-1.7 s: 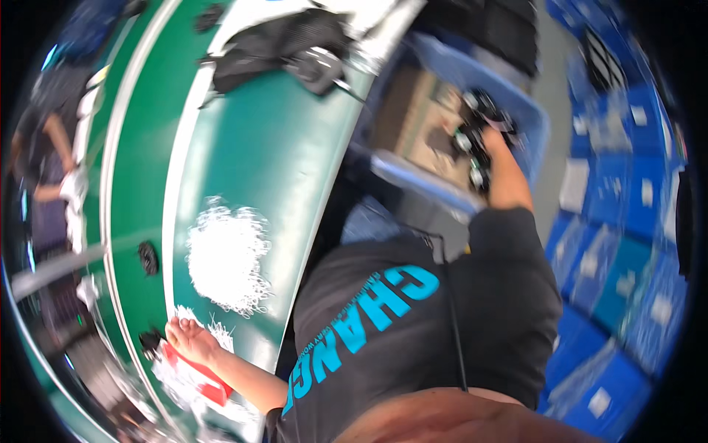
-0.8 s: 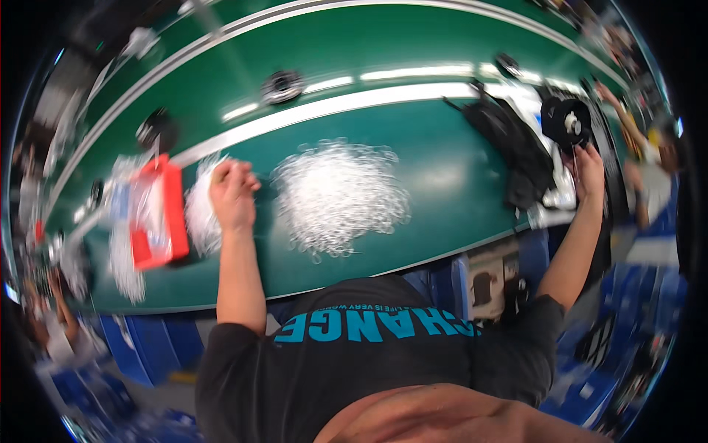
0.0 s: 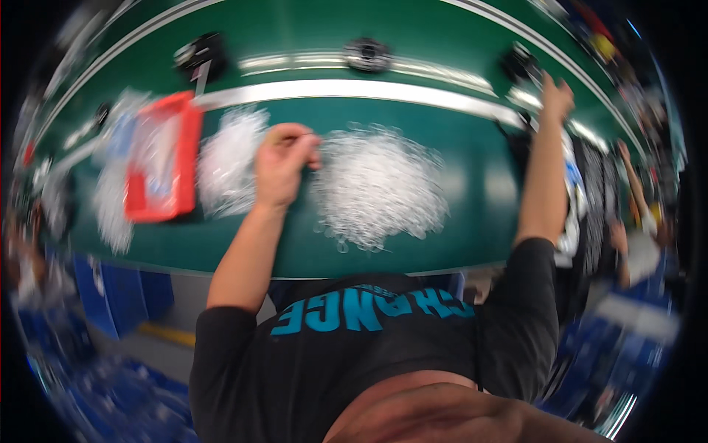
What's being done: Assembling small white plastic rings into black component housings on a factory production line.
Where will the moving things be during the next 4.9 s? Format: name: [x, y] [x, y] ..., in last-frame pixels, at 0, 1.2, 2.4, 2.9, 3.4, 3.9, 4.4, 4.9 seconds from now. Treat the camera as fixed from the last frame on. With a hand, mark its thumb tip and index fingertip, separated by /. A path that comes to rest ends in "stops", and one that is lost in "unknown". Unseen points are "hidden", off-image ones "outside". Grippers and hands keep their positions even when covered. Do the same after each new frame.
black round component housing: [202, 56] [202, 56] [202, 56] [202, 56] [202, 56] [202, 56] [202, 56] [392, 34]
white cable tie: [315, 142] [348, 151] [360, 157] [364, 146] [357, 154] [350, 156] hidden hidden
left hand: [310, 137]/[307, 134] [341, 144]/[342, 137] [353, 158]/[356, 152] [354, 153]/[358, 146] [351, 156]/[352, 153] [343, 156]/[347, 156] outside/[304, 2] [342, 17]/[347, 15]
right hand: [542, 69]/[558, 78] [359, 154]/[358, 150] [365, 159]/[381, 148] [366, 153]/[380, 135] [368, 156]/[369, 147] [360, 161]/[365, 151] [406, 152]/[404, 146] [431, 148]/[427, 144]

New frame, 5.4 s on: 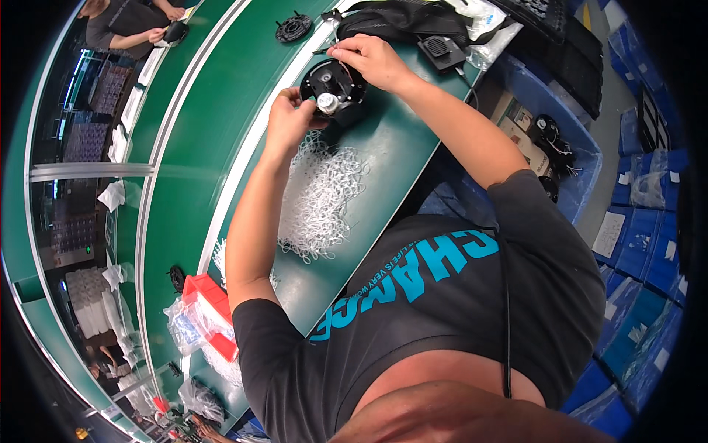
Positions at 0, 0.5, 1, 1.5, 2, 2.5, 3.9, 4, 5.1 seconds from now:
black round component housing: [333, 91] [360, 88] [357, 89] [352, 90] [355, 91] [352, 94] hidden hidden hidden
left hand: [314, 99]/[312, 91] [307, 70]/[306, 66] [329, 64]/[324, 57] [334, 70]/[328, 71] [324, 83]/[333, 72] [322, 75]/[320, 71] [231, 213]/[228, 216] [240, 225]/[236, 228] [247, 225]/[246, 226]
right hand: [337, 51]/[333, 50] [344, 55]/[341, 60] [339, 62]/[339, 68] [336, 57]/[331, 59] [350, 53]/[347, 58] [358, 75]/[357, 70] [408, 80]/[406, 77] [408, 80]/[406, 77] [411, 77]/[411, 74]

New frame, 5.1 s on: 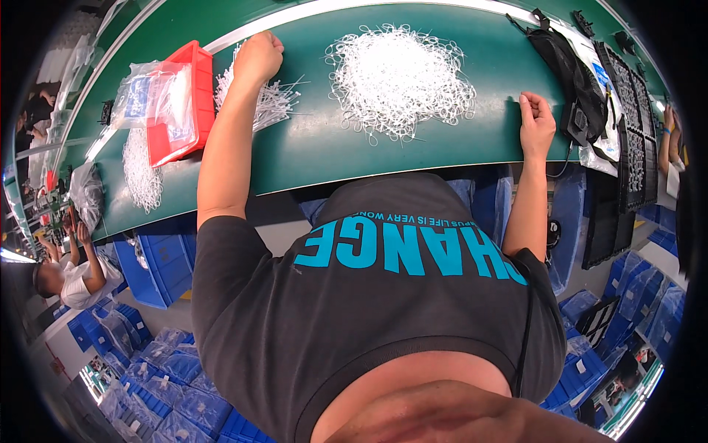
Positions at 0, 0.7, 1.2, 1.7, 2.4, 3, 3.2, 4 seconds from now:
white cable tie: hidden [348, 50] [352, 37] [354, 41] [369, 51] hidden hidden hidden
left hand: [277, 48]/[273, 48] [324, 37]/[327, 30] [346, 41]/[346, 37] [346, 41]/[345, 35] [363, 50]/[367, 45] [277, 46]/[273, 44] [277, 37]/[273, 38] [328, 37]/[326, 31]
right hand: [523, 95]/[524, 93] [357, 62]/[357, 42] [360, 41]/[363, 31] [366, 47]/[364, 43] [372, 50]/[384, 36] [404, 54]/[407, 46] [398, 54]/[402, 45] [347, 56]/[347, 51]

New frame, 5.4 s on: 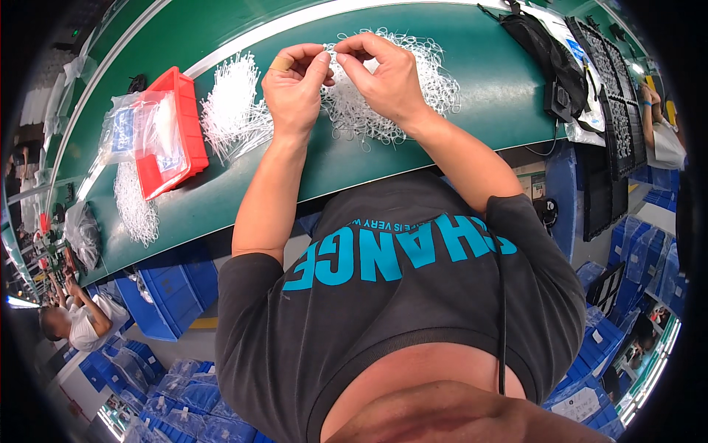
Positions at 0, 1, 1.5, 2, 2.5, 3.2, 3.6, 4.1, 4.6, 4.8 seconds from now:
white cable tie: hidden hidden hidden [301, 61] [325, 54] [328, 53] [336, 50] [345, 62] hidden hidden
right hand: [345, 55]/[342, 49] [360, 56]/[362, 48] [367, 61]/[369, 53] [318, 69]/[321, 51] [336, 62]/[338, 53] [342, 54]/[340, 49] [341, 54]/[345, 40] [347, 61]/[354, 48] [369, 65]/[372, 56] [366, 67]/[369, 57]

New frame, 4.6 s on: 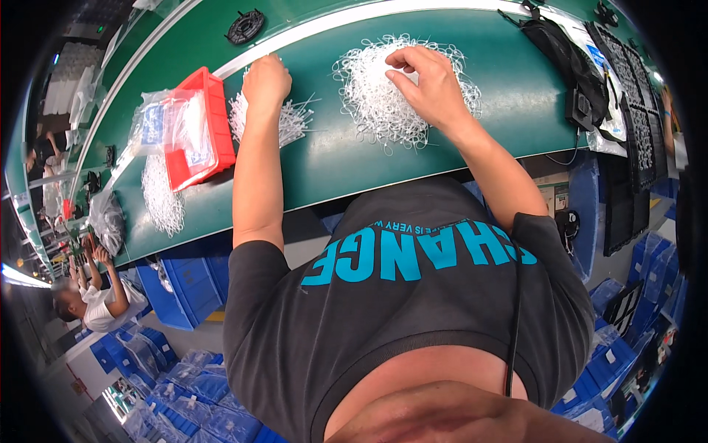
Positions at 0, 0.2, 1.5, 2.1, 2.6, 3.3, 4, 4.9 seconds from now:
white cable tie: hidden hidden [353, 63] [361, 60] [369, 68] hidden hidden hidden
left hand: [283, 69]/[278, 67] [280, 72]/[278, 70] [347, 63]/[345, 57] [357, 65]/[357, 60] [357, 67]/[355, 63] [279, 39]/[271, 41] [335, 59]/[330, 52] [351, 64]/[348, 56]
right hand: [393, 70]/[396, 61] [391, 71]/[393, 62] [364, 64]/[365, 59] [365, 63]/[368, 54] [376, 66]/[381, 58] [389, 66]/[393, 59] [356, 79]/[355, 76] [367, 65]/[368, 58]

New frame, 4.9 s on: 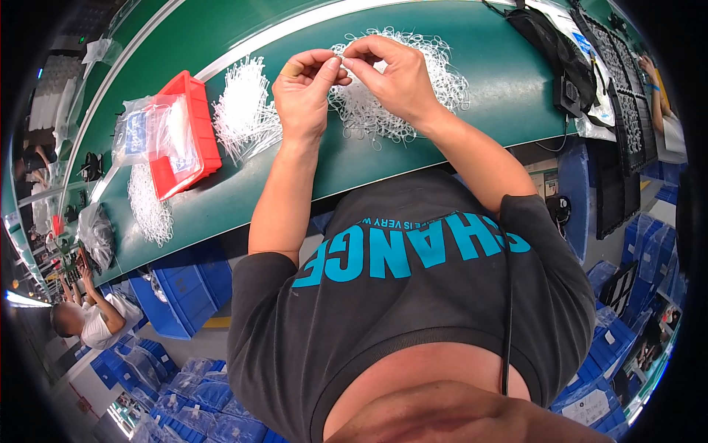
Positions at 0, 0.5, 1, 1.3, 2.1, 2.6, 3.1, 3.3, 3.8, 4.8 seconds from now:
white cable tie: hidden hidden hidden hidden [323, 63] [332, 61] [339, 62] [339, 60] hidden hidden
left hand: [334, 60]/[331, 52] [343, 62]/[342, 55] [286, 68]/[280, 70] [266, 81]/[264, 79] [307, 57]/[308, 51] [323, 58]/[323, 54] [334, 62]/[334, 58] [333, 61]/[333, 55] [320, 62]/[314, 59] [298, 45]/[300, 42]
right hand: [350, 60]/[351, 53] [354, 58]/[359, 46] [377, 54]/[377, 49] [375, 58]/[376, 54] [336, 71]/[335, 61] [344, 63]/[342, 56] [348, 61]/[346, 56] [348, 61]/[349, 50] [364, 58]/[367, 52] [333, 68]/[334, 54]

